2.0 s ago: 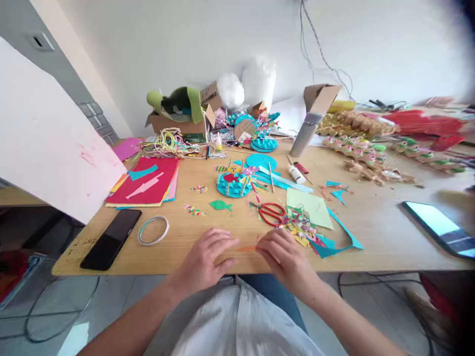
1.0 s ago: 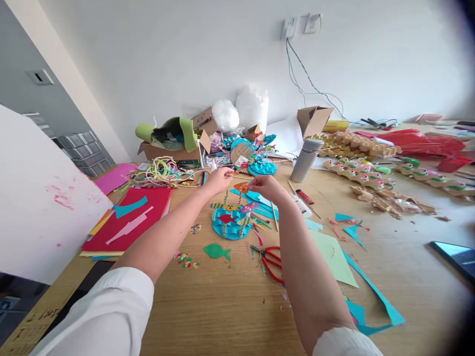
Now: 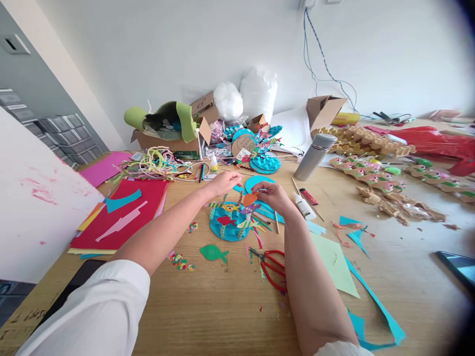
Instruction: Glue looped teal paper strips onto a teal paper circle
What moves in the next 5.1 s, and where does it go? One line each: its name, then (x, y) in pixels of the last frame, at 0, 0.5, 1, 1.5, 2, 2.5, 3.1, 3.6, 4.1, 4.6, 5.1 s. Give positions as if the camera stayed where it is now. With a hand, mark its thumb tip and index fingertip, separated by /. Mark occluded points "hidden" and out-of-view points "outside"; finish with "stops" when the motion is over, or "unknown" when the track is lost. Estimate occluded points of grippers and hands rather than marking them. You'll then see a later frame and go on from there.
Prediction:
orange paper fish: (249, 199) (241, 193) stops
left hand: (241, 179)/(243, 182) (242, 179)/(243, 186) (244, 176)/(243, 187) (238, 191)/(244, 181) stops
right hand: (255, 196)/(253, 194) (246, 196)/(248, 195) stops

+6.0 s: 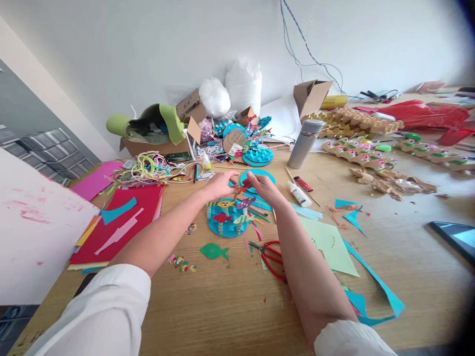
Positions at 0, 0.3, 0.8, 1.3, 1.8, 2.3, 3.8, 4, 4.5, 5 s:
green paper fish: (213, 251) (213, 251) (215, 252) (216, 250) (209, 230) (220, 188) (217, 182) (215, 184) (214, 188) (214, 190)
left hand: (238, 193)/(240, 175) (216, 189)/(217, 173) (206, 264)/(205, 258) (203, 255)/(204, 258) (201, 233)/(201, 232) (208, 190)/(208, 185) (222, 197)/(220, 191) (222, 197)/(220, 191) (220, 200)/(217, 194) (218, 201)/(216, 193)
right hand: (245, 171)/(243, 186) (262, 157)/(258, 167) (302, 141)/(278, 152) (312, 140)/(280, 151) (231, 178)/(234, 187) (228, 188)/(229, 191) (221, 184)/(225, 183) (220, 186)/(224, 185) (220, 188)/(220, 187) (219, 188)/(220, 187)

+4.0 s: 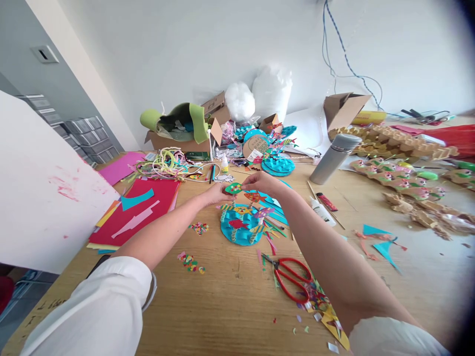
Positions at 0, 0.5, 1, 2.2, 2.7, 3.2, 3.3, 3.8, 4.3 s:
right hand: (239, 190)/(242, 190) (237, 192)/(238, 191) (237, 192)/(237, 191) (239, 193)/(239, 192) (235, 191)/(234, 189) stops

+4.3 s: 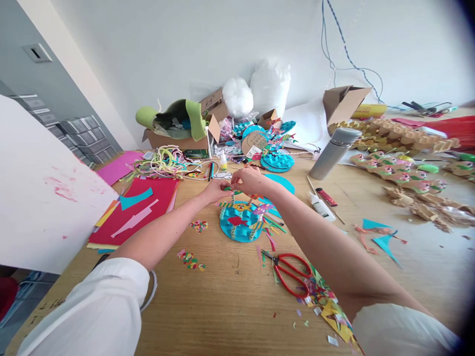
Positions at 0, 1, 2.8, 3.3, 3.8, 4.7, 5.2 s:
right hand: (233, 185)/(233, 185) (250, 197)/(250, 190) (244, 190)/(242, 187) (242, 193)/(240, 189) (243, 191)/(241, 188) (245, 192)/(251, 185) (253, 195)/(255, 193)

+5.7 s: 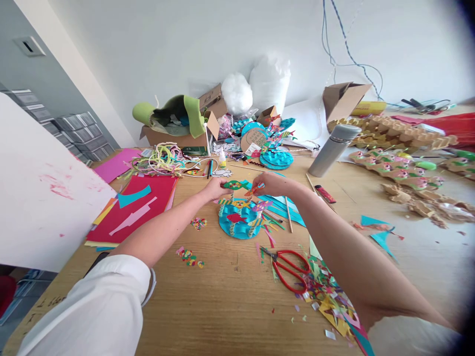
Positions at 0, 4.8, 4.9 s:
right hand: (255, 195)/(252, 192) (264, 200)/(262, 194) (269, 199)/(269, 194)

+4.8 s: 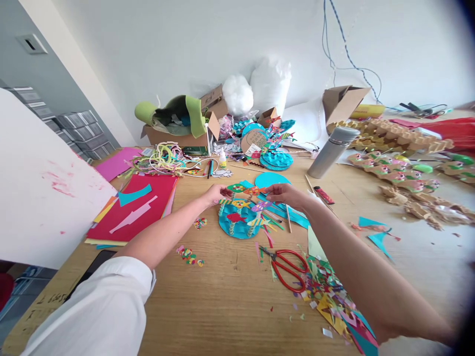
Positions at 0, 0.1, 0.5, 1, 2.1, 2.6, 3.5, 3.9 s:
small glue bottle with yellow label: (222, 158) (222, 158) (222, 158) (222, 158) (222, 158) (222, 158) (217, 157) (191, 157)
right hand: (263, 201)/(262, 195) (269, 199)/(268, 194) (285, 206)/(285, 202) (287, 231)/(284, 229) (251, 187)/(243, 178) (254, 198)/(245, 188) (213, 156)/(219, 154) (187, 156)/(193, 153)

